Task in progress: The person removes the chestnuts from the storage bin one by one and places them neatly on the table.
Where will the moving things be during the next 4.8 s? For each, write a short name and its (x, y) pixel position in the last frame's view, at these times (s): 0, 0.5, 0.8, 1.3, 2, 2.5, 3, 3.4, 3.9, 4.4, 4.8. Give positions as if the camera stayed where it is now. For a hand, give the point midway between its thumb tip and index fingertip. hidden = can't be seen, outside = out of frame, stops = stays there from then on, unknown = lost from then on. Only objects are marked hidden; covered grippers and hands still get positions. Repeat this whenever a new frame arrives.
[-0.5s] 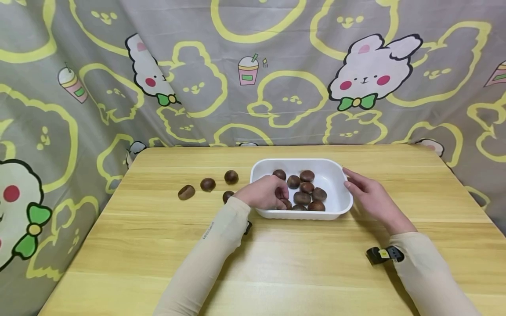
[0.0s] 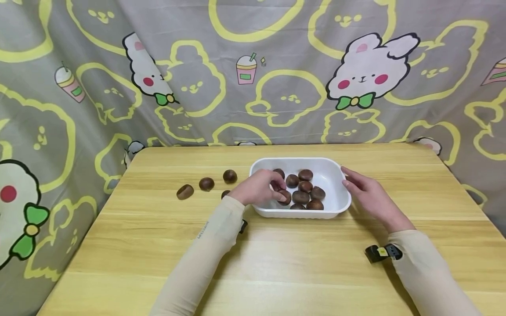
brown chestnut: (284, 197) (275, 191) (260, 188) (236, 188) (210, 197) (206, 203) (204, 203) stops
left hand: (286, 197) (276, 190) (260, 186) (235, 186) (210, 197) (205, 202) (204, 202) (203, 200) (203, 197) (223, 186) (254, 186)

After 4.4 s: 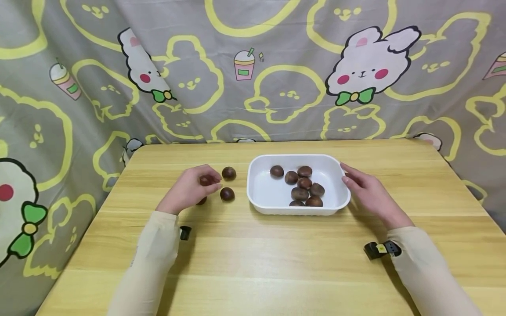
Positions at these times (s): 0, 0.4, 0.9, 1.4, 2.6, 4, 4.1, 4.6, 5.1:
oblong dark brown chestnut: (300, 194) (300, 194) (300, 194) (300, 194) (300, 193) (274, 178) (271, 177) (245, 175) (207, 184)
left hand: (221, 184) (252, 184) (283, 189) (300, 193) (301, 193) (275, 180) (271, 180) (244, 178) (206, 187)

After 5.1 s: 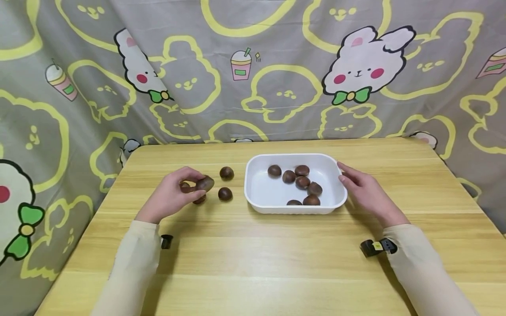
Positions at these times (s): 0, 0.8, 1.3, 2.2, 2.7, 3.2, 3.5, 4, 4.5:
oblong dark brown chestnut: (205, 184) (177, 204) (179, 207) stops
left hand: (204, 187) (176, 206) (177, 210) (176, 198) (204, 177) (253, 179) (269, 182) (290, 192) (297, 201)

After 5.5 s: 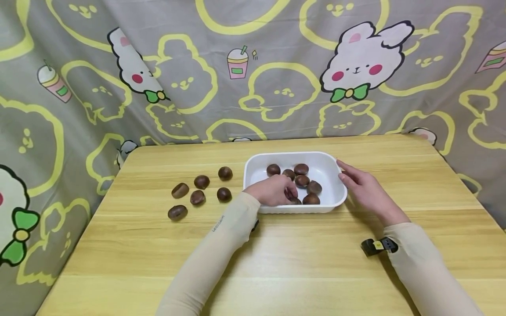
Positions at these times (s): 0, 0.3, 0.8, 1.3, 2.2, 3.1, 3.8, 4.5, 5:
dull brown chestnut: (294, 202) (294, 200) (287, 190) (274, 184) (234, 184) (214, 208) (218, 214) stops
left hand: (297, 205) (296, 201) (289, 192) (275, 186) (234, 186) (214, 212) (218, 217) (216, 216) (215, 199)

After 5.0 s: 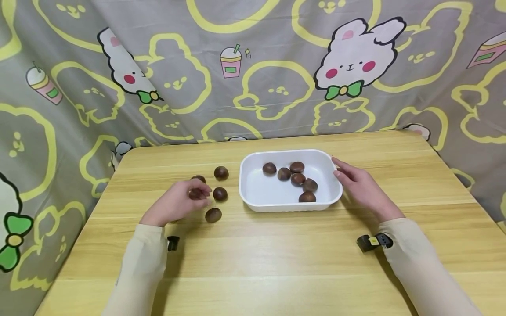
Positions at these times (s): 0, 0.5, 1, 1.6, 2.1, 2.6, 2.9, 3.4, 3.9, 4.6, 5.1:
round reddish-brown chestnut: (307, 197) (307, 197) (307, 197) (307, 197) (307, 197) (308, 197) (309, 197) (306, 195) (297, 188) (279, 187) (257, 183)
left hand: (211, 200) (246, 183) (282, 187) (303, 191) (311, 197) (312, 199) (312, 199) (310, 197) (301, 191) (281, 187) (259, 184)

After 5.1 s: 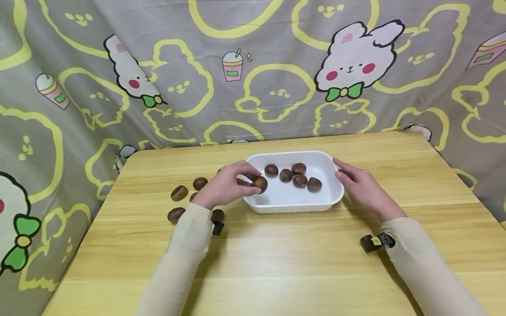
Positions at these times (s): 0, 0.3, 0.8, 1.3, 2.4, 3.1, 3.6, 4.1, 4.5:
round reddish-brown chestnut: (259, 184) (253, 187) (232, 195) (214, 201) (202, 218) stops
left hand: (261, 185) (255, 189) (232, 196) (214, 201) (202, 219) (202, 221) (201, 220) (200, 220) (214, 203)

